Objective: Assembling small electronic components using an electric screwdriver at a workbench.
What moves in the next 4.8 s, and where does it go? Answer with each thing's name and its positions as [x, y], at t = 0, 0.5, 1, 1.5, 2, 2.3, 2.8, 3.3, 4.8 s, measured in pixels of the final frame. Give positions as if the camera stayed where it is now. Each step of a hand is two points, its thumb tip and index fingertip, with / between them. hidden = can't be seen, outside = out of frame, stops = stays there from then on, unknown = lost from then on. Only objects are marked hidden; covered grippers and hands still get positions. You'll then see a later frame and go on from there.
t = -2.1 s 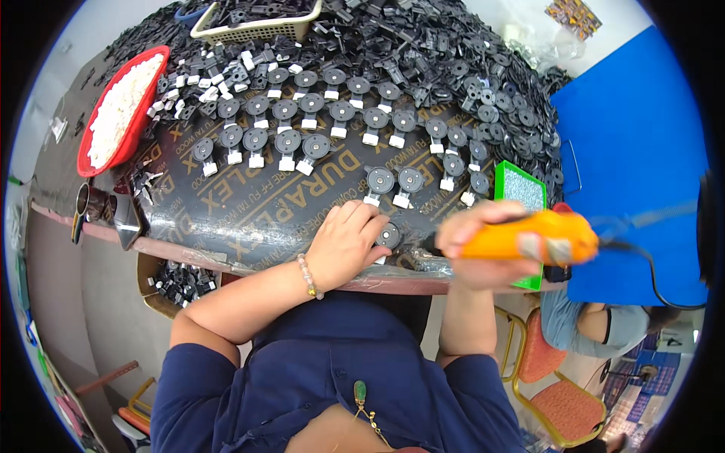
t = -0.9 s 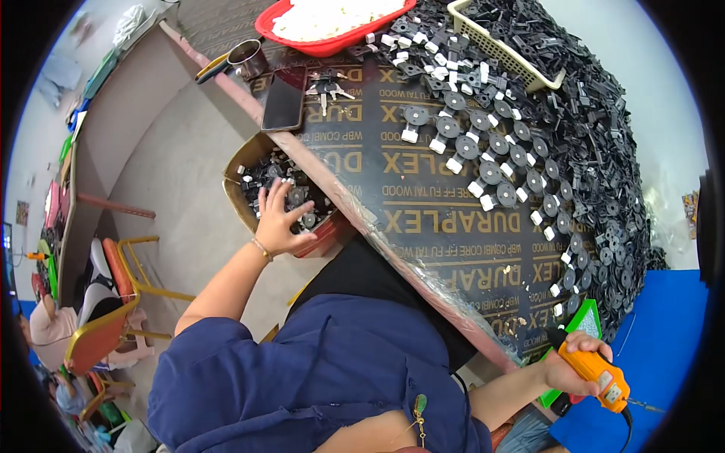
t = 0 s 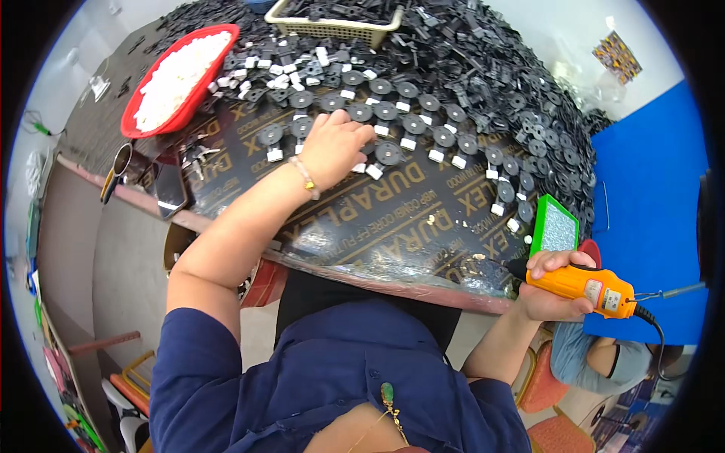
orange electric screwdriver: [580, 288] [609, 302] [608, 288] [608, 293] [565, 242] [555, 232] [563, 244] [568, 257] [611, 264]
black disc part with white tab: [362, 147] [440, 219] [455, 237] stops
left hand: [360, 161]/[370, 141] [428, 233]/[448, 206] [447, 256]/[463, 219] [447, 254]/[457, 220] [449, 251]/[456, 222] [449, 251]/[456, 223] [456, 247]/[467, 220] [454, 242]/[460, 236] [450, 255]/[459, 224]
right hand: [591, 320]/[580, 251] [617, 320]/[611, 274] [613, 290]/[607, 269] [620, 297]/[612, 272] [577, 283]/[547, 207] [567, 261]/[529, 200] [578, 284]/[542, 212] [581, 312]/[557, 226] [615, 263]/[605, 245]

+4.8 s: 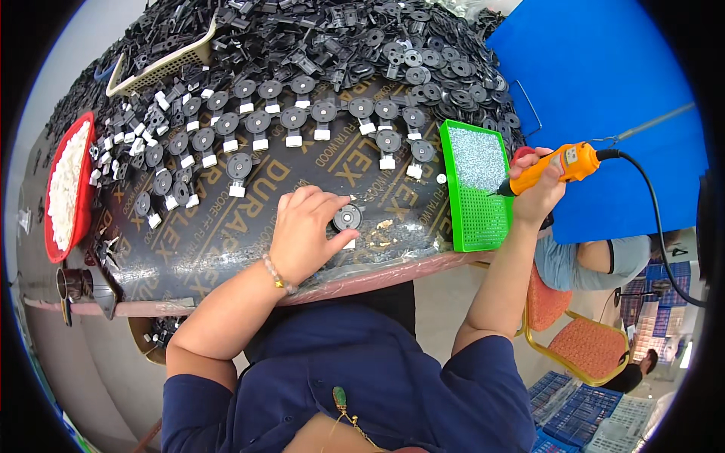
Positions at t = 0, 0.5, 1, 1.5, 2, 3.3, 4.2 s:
orange electric screwdriver: [553, 170] [557, 182] [457, 194] [419, 194] [557, 182] [556, 189] [438, 225]
right hand: [556, 168]/[538, 149] [563, 183]/[545, 158] [470, 247]/[407, 160] [412, 240]/[364, 176] [562, 180]/[546, 160] [566, 194]/[547, 166] [442, 271]/[383, 202]

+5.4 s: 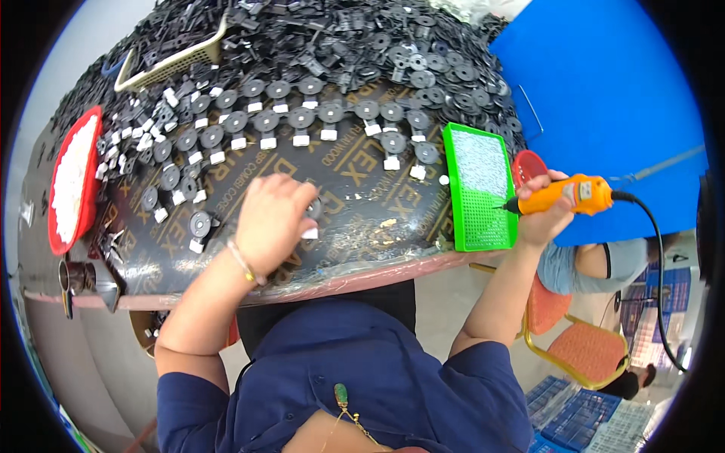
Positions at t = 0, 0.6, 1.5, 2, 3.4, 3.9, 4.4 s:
orange electric screwdriver: [563, 196] [558, 195] [460, 199] [446, 180] [559, 194] [572, 205] [452, 195]
black disc part with white tab: [310, 208] [344, 217] [348, 219] stops
left hand: [310, 223]/[312, 199] [346, 237]/[343, 198] [346, 228]/[345, 219] [350, 239]/[347, 203] stops
right hand: [571, 206]/[552, 172] [566, 199]/[549, 173] [500, 261]/[424, 174] [464, 216]/[406, 154] [563, 194]/[550, 173] [582, 214]/[561, 177] [468, 245]/[405, 166]

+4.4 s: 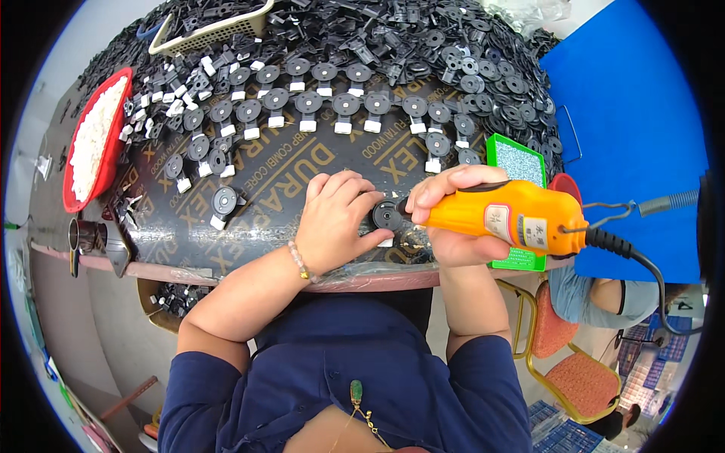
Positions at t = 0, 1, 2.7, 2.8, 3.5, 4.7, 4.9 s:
orange electric screwdriver: [501, 214] [511, 223] [591, 222] [591, 222] [512, 237] [558, 248] [565, 249]
black disc part with white tab: [387, 216] [386, 216] [384, 215] [384, 215] [390, 219] [342, 233] [342, 233]
left hand: [382, 235]/[382, 197] [381, 225]/[382, 214] [379, 233]/[381, 199] [379, 233]/[382, 198] [384, 235]/[386, 204] [331, 223]/[323, 189] [231, 167]/[217, 141]
right hand: [510, 268]/[457, 175] [543, 291]/[489, 188] [598, 226]/[586, 200] [598, 226]/[586, 200] [513, 298]/[466, 200] [583, 298]/[546, 211] [590, 290]/[560, 214]

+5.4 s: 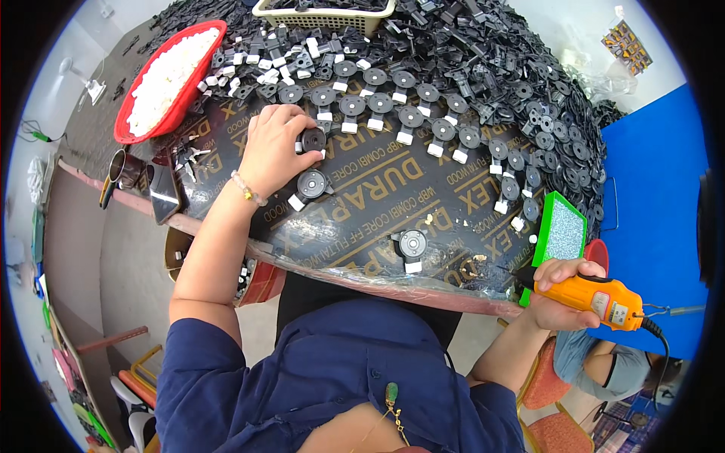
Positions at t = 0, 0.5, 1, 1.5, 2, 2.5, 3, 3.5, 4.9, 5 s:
orange electric screwdriver: [586, 296] [585, 291] [585, 287] [616, 295] [613, 296] [616, 301] [570, 259] [557, 241] [613, 282] [614, 283]
black disc part with white tab: [412, 243] [412, 243] [412, 243] [412, 243] [346, 206] [322, 194] stops
black disc part with white tab: [313, 140] [322, 131] [319, 131] [458, 227] [401, 245] [444, 233] [448, 233] [448, 235] [453, 237] [454, 238]
left hand: [314, 153]/[311, 126] [329, 138]/[310, 120] [325, 145]/[315, 120] [455, 241]/[456, 212] [401, 262]/[401, 231] [441, 244]/[443, 216] [443, 248]/[448, 219] [445, 250]/[451, 222] stops

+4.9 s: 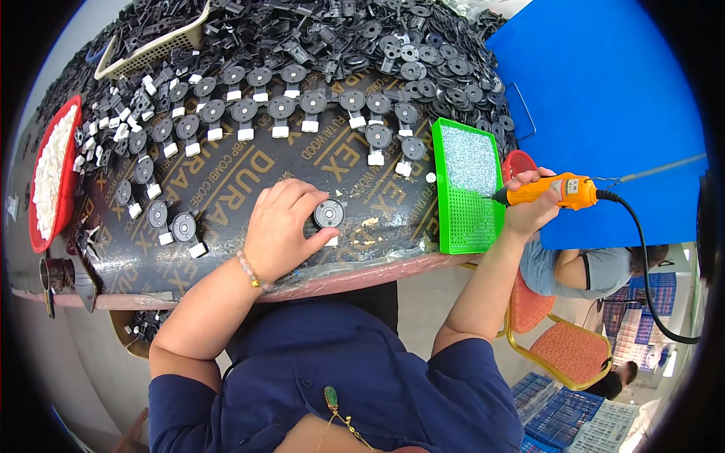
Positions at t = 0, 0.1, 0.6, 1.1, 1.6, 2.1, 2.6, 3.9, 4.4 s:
orange electric screwdriver: [548, 191] [549, 192] [551, 194] [527, 239] [464, 213] [440, 190] [413, 196] [563, 226] [447, 221]
left hand: [330, 232]/[325, 198] [331, 234]/[326, 198] [329, 235]/[325, 198] [337, 235]/[339, 200] [330, 226]/[329, 216] [335, 236]/[328, 198] [335, 235]/[330, 203] [335, 236]/[333, 198] [335, 238]/[336, 201]
right hand: [559, 195]/[541, 168] [559, 197]/[541, 170] [562, 196]/[543, 169] [549, 295]/[511, 199] [518, 269]/[445, 178] [480, 238]/[404, 155] [406, 243]/[354, 169] [581, 245]/[559, 183] [469, 281]/[402, 191]

